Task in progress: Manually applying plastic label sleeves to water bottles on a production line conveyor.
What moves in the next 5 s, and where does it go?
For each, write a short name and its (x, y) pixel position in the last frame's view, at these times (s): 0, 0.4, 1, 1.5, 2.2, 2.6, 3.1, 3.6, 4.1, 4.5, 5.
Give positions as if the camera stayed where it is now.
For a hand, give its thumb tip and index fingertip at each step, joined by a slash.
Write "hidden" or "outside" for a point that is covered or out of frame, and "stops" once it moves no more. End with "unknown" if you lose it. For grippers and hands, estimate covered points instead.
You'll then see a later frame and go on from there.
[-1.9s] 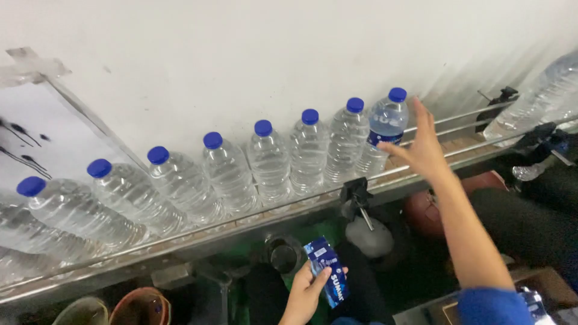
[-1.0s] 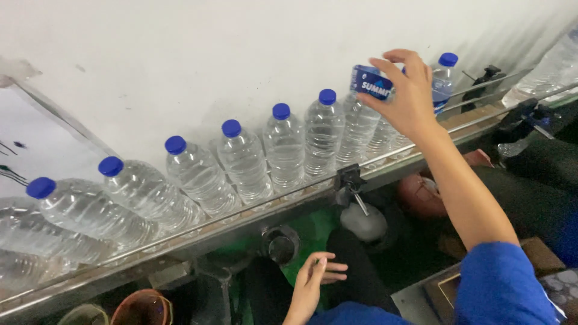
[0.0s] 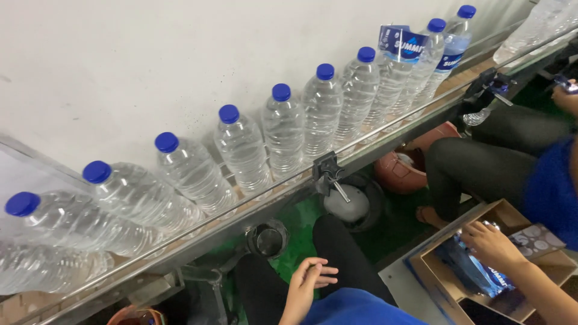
stack of blue label sleeves: (479, 253) (477, 246) (329, 244) (323, 217) (350, 190) (325, 190) (328, 200) (329, 207) (317, 204) (317, 210) (299, 241)
blue plastic label sleeve: hidden hidden hidden (357, 191) (471, 10) outside outside outside outside outside hidden
blue plastic label sleeve: hidden hidden hidden hidden hidden (404, 158) (445, 25) outside stops
blue plastic label sleeve: hidden hidden hidden hidden hidden hidden hidden (368, 151) (451, 13) stops
blue plastic label sleeve: hidden hidden hidden hidden hidden hidden hidden hidden hidden (378, 167) (390, 49)
left hand: (318, 264)/(327, 264) (334, 260)/(342, 260) (341, 235)/(343, 227) (333, 209)/(326, 202) (364, 187)/(358, 183) (333, 188)/(330, 182) (341, 194)/(340, 188) (337, 189)/(345, 194) (332, 200)/(325, 196) (328, 195)/(332, 197) (301, 228)/(308, 245)
right hand: (470, 254)/(458, 237) (486, 248)/(481, 244) (337, 239)/(325, 195) (345, 212)/(359, 217) (447, 13)/outside (367, 192)/(364, 187) (431, 17)/outside (370, 164)/(375, 159) (411, 62)/(437, 34) (356, 185)/(357, 183) (378, 68)/(413, 21)

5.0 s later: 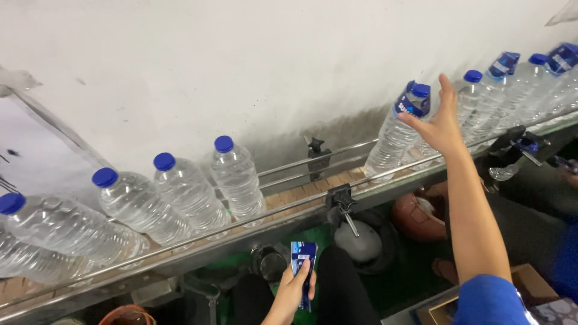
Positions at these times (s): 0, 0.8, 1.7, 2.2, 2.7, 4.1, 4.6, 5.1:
stack of blue label sleeves: (303, 271) (306, 284) (290, 281) (298, 285) (304, 288) (315, 252) (307, 277) (302, 271)
blue plastic label sleeve: (413, 101) (454, 102) (498, 99) (498, 99) (498, 99) hidden hidden hidden
blue plastic label sleeve: hidden hidden (301, 274) (352, 119) (374, 131) (491, 90) stops
blue plastic label sleeve: hidden hidden hidden hidden hidden (400, 142) (418, 103) (438, 115)
left hand: (308, 258)/(312, 278) (316, 285)/(318, 279) (289, 262)/(301, 265) unknown
right hand: (402, 114)/(442, 76) (431, 112)/(463, 96) (315, 263)/(313, 260) (346, 119)/(351, 109) (360, 146)/(389, 108) (393, 162)/(393, 151) (400, 111)/(434, 81) (415, 125)/(446, 107)

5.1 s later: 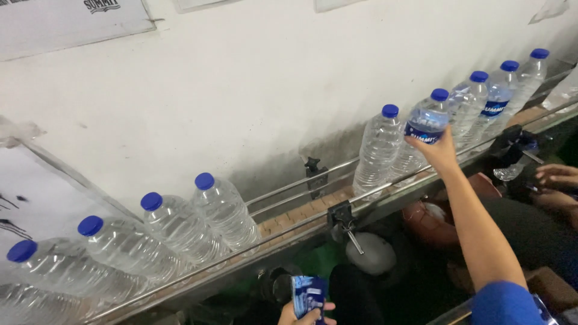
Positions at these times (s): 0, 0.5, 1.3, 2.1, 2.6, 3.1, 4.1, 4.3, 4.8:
stack of blue label sleeves: (309, 299) (296, 304) (306, 314) (299, 320) (292, 285) (298, 288) (308, 292) (310, 292) (313, 308)
blue plastic label sleeve: (426, 128) (448, 120) hidden hidden hidden hidden hidden hidden hidden
blue plastic label sleeve: hidden (294, 292) (268, 179) (451, 132) stops
blue plastic label sleeve: hidden hidden hidden hidden (283, 223) (316, 143) outside stops
blue plastic label sleeve: hidden hidden hidden hidden hidden hidden (304, 277) (321, 275) (537, 70)
left hand: (320, 306)/(326, 299) (303, 283)/(309, 287) (323, 315)/outside (310, 308)/(310, 302) (316, 301)/(316, 307) outside (318, 276)/(322, 277) (318, 273)/(328, 282) (326, 299)/(325, 293)
right hand: (405, 139)/(434, 118) (307, 295)/(304, 280) (301, 173)/(302, 130) (323, 242)/(338, 203) (344, 218)/(344, 203) (339, 138)/(351, 111) (326, 288)/(329, 269) (347, 267)/(346, 260) (363, 144)/(384, 117)

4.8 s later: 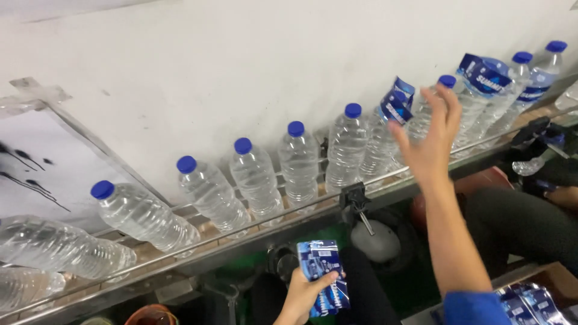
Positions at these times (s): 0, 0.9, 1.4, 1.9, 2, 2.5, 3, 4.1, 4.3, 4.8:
stack of blue label sleeves: (323, 276) (352, 297) (333, 289) (327, 287) (321, 278) (326, 277) (317, 277) (319, 271) (326, 268) (320, 260)
blue plastic label sleeve: hidden (364, 113) (403, 104) (577, 60) stops
blue plastic label sleeve: hidden hidden hidden hidden hidden (383, 197) (432, 88) (508, 76) stops
blue plastic label sleeve: hidden hidden hidden hidden hidden hidden hidden hidden (344, 260) (414, 95)
left hand: (336, 268)/(335, 264) (369, 306)/(362, 304) (347, 294)/(351, 293) (339, 285)/(342, 289) (333, 277)/(335, 279) (334, 268)/(342, 277) (335, 277)/(335, 287) (335, 263)/(334, 263) (329, 272)/(325, 269) (326, 266)/(327, 272)
right hand: (387, 120)/(412, 92) (352, 118)/(364, 82) (384, 122)/(426, 81) (401, 149)/(451, 111) (379, 195)/(396, 168) (373, 214)/(375, 211) (396, 111)/(441, 69) (367, 247)/(359, 219) (339, 279)/(345, 270) (404, 106)/(407, 94)

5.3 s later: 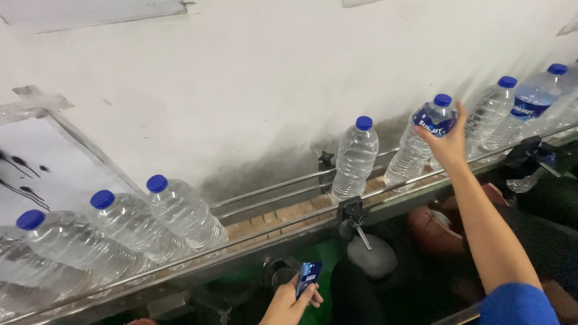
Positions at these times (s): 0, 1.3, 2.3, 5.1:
stack of blue label sleeves: (308, 281) (319, 285) (330, 313) hidden
blue plastic label sleeve: (434, 120) (470, 125) (470, 125) hidden
blue plastic label sleeve: hidden (269, 162) (330, 171) (508, 119)
left hand: (314, 285)/(317, 289) (328, 276)/(331, 294) (339, 313)/(342, 308) unknown
right hand: (416, 125)/(463, 96) (288, 177)/(285, 170) (323, 178)/(338, 147) (408, 144)/(435, 120)

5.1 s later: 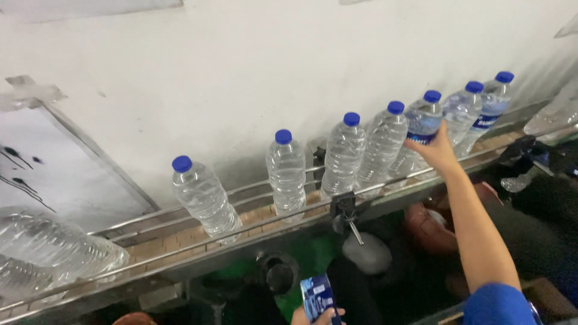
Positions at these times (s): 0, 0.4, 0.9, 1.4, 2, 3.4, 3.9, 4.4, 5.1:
stack of blue label sleeves: hidden (312, 284) (317, 288) (312, 299) (303, 289) (314, 296) (306, 294) (310, 296) (293, 311)
blue plastic label sleeve: (421, 132) (521, 96) (521, 96) (521, 96) (521, 96) hidden hidden hidden hidden
blue plastic label sleeve: hidden (311, 276) (439, 106) (448, 98) (548, 63) (548, 63) (548, 63) hidden hidden
blue plastic label sleeve: hidden hidden hidden hidden (342, 255) (430, 121) (465, 109) stops
blue plastic label sleeve: hidden hidden hidden hidden hidden hidden (305, 283) (352, 126) (365, 126)
right hand: (403, 141)/(432, 118) (322, 286)/(318, 257) (423, 135)/(431, 123) (442, 109)/(479, 76) (338, 268)/(336, 267) (416, 135)/(439, 118) (318, 286)/(315, 251) (346, 146)/(345, 135) (360, 137)/(376, 108)

